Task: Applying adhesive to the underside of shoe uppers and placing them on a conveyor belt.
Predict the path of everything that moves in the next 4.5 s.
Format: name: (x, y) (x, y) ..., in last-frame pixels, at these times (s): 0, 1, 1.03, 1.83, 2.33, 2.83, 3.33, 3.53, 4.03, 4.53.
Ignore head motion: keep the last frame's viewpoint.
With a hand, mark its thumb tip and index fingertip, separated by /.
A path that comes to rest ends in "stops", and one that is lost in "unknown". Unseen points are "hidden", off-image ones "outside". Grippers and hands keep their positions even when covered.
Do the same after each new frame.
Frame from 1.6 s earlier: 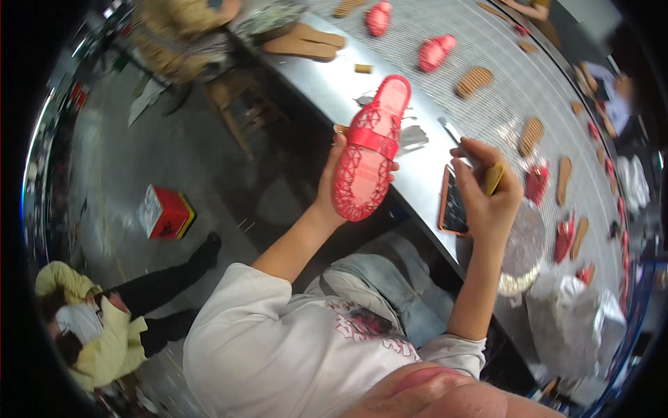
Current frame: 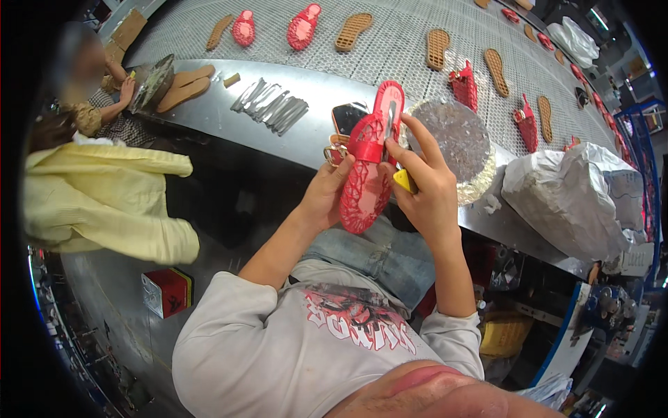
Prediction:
red woven sandal upper: (372, 157) (389, 155) (390, 152) (439, 68) (466, 76) stops
red woven sandal upper: (303, 27) (303, 27) (303, 27) (303, 27) (303, 27) (332, 41) (356, 10) (398, 100) (460, 165) (428, 162)
yellow glue brush: (404, 181) (404, 200) (405, 206) (442, 293) (448, 288) (441, 297) (447, 280) (453, 235) (452, 220) (425, 217)
thin metal shank strip: (390, 121) (403, 123) (405, 119) hidden hidden hidden hidden hidden hidden hidden
left hand: (345, 153)/(368, 150) (359, 144)/(381, 150) (357, 143)/(378, 149) (392, 49)/(396, 53) (348, 4)/outside (333, 19)/(319, 23) outside/(335, 3) (377, 69)/(374, 87) (462, 171)/(443, 136) (441, 188)/(434, 137)
right hand: (386, 168)/(394, 143) (417, 188)/(410, 153) (415, 193)/(408, 160) (435, 286)/(435, 283) (441, 279)/(440, 286) (433, 289)/(437, 295) (429, 273)/(431, 270) (423, 230)/(453, 196) (419, 221)/(445, 183) (399, 220)/(414, 179)

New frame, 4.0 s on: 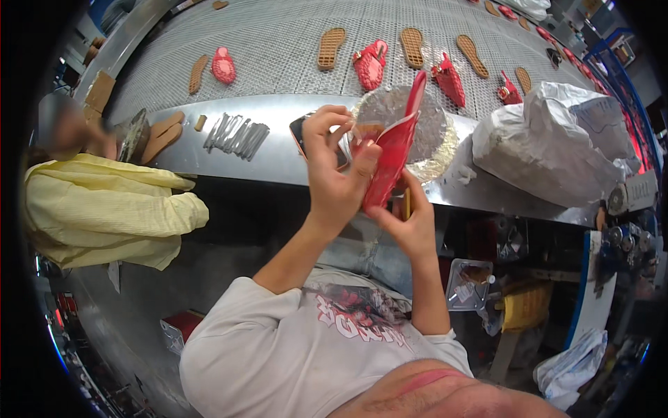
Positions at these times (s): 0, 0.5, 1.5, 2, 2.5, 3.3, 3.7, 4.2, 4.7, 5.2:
red woven sandal upper: (395, 146) (367, 152) (280, 152) (297, 151) (356, 141) (348, 147) (342, 150) (340, 166) (348, 176) (316, 176)
yellow glue brush: (407, 204) (380, 208) (389, 161) (409, 167) (434, 165) (389, 174) (383, 188) (381, 202) (406, 160) (378, 188)
left hand: (379, 149)/(354, 122) (366, 172)/(362, 128) (250, 138)/(289, 128) (275, 135)/(306, 132) (330, 110)/(369, 115) (333, 115)/(349, 129) (325, 119)/(347, 133) (328, 132)/(344, 146) (335, 143)/(348, 156) (302, 153)/(325, 160)
right hand: (369, 212)/(393, 169) (350, 215)/(364, 173) (387, 158)/(388, 156) (418, 160)/(407, 151) (447, 162)/(431, 152) (380, 184)/(378, 168) (373, 197)/(368, 185) (383, 193)/(376, 181) (403, 159)/(398, 147) (371, 184)/(363, 169)

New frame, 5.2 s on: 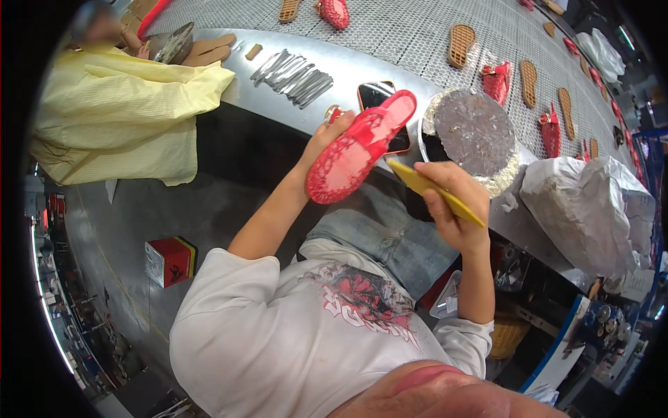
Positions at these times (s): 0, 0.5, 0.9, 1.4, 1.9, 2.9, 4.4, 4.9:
red woven sandal upper: (360, 146) (320, 212) (323, 202) (322, 202) (319, 189) (431, 143) (496, 38) (478, 53)
yellow glue brush: (433, 191) (316, 88) (319, 79) (319, 76) (355, 27) (428, 142) (446, 281) (446, 291)
thin metal shank strip: hidden hidden hidden hidden (317, 35) (399, 62) hidden hidden
left hand: (351, 115)/(372, 130) (308, 186)/(329, 193) (305, 170)/(336, 180) (299, 165)/(336, 172) (285, 148)/(330, 154) (341, 76)/(395, 80) (402, 28)/(412, 29) (427, 42)/(426, 45)
right hand: (427, 183)/(424, 164) (331, 82)/(326, 81) (327, 77)/(328, 77) (331, 73)/(331, 73) (345, 42)/(350, 34) (411, 129)/(423, 112) (439, 268)/(441, 263) (441, 281)/(442, 277)

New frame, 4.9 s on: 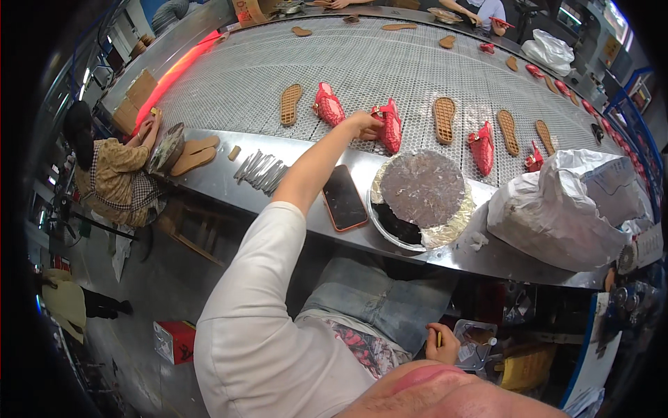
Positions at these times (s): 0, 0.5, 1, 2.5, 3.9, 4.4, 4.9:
red woven sandal upper: (388, 125) (432, 137) stops
red woven sandal upper: (329, 104) (331, 108) (328, 86) (311, 197) (342, 218) (331, 213) (337, 222)
yellow glue brush: (438, 339) (439, 340) (438, 316) (433, 276) (364, 250) (377, 228) (379, 240)
left hand: (381, 120)/(381, 122) (317, 88)/(312, 95) (318, 78)/(318, 79) (288, 195)/(320, 175) (318, 186)/(348, 197) (319, 184)/(347, 198) (325, 191)/(349, 205)
right hand: (432, 330)/(432, 327) (431, 331)/(431, 328) (415, 303)/(419, 300) (462, 245)/(424, 243) (362, 258)/(356, 242) (373, 238)/(368, 227) (382, 240)/(375, 229)

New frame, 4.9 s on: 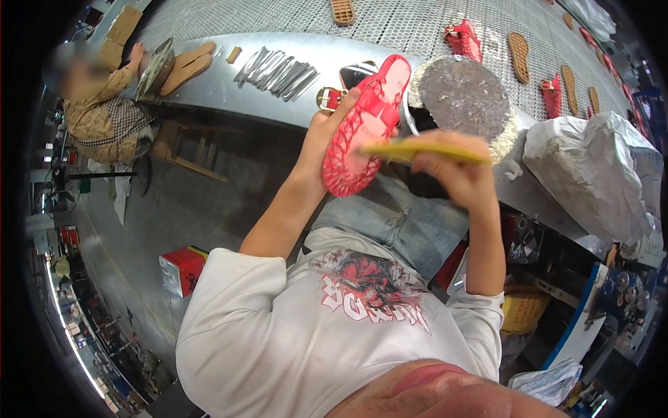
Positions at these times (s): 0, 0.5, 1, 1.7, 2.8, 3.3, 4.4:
red woven sandal upper: (365, 125) (352, 132) (260, 142) (260, 139) (372, 90) (379, 96) (341, 24)
yellow glue brush: (423, 153) (411, 137) (321, 68) (330, 55) (420, 109) (421, 107) (431, 254)
thin metal shank strip: hidden hidden hidden (312, 73) (378, 52) (387, 56) hidden
left hand: (354, 87)/(380, 106) (330, 93)/(357, 105) (225, 127)/(263, 119) (221, 126)/(260, 115) (323, 67)/(377, 69) (346, 75)/(375, 78) (324, 17)/(337, 15)
right hand: (426, 153)/(419, 139) (413, 137)/(406, 117) (325, 60)/(320, 60) (329, 59)/(327, 54) (393, 105)/(401, 90) (396, 106)/(398, 80) (420, 253)/(428, 252)

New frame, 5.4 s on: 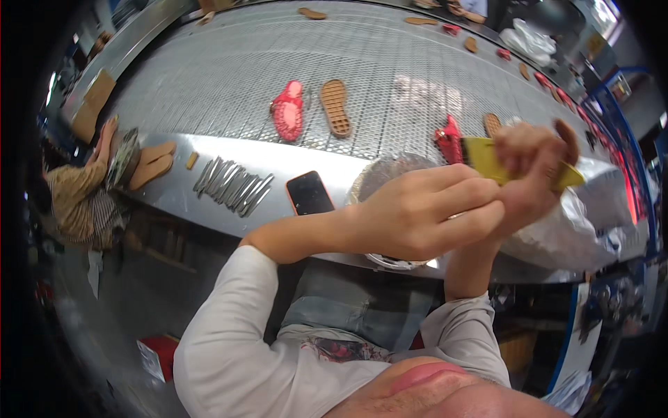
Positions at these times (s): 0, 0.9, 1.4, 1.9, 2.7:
yellow glue brush: (517, 162) (511, 173) (518, 172) (426, 118) (441, 110)
thin metal shank strip: hidden hidden hidden (371, 68) (407, 105)
left hand: (471, 223)/(492, 211) (342, 72)/(335, 71) (324, 94)/(323, 93) (368, 72)/(365, 74) (303, 83)/(294, 91)
right hand: (559, 144)/(558, 118) (552, 160)/(551, 137) (525, 146)/(531, 121) (416, 114)/(416, 95) (417, 104)/(424, 94)

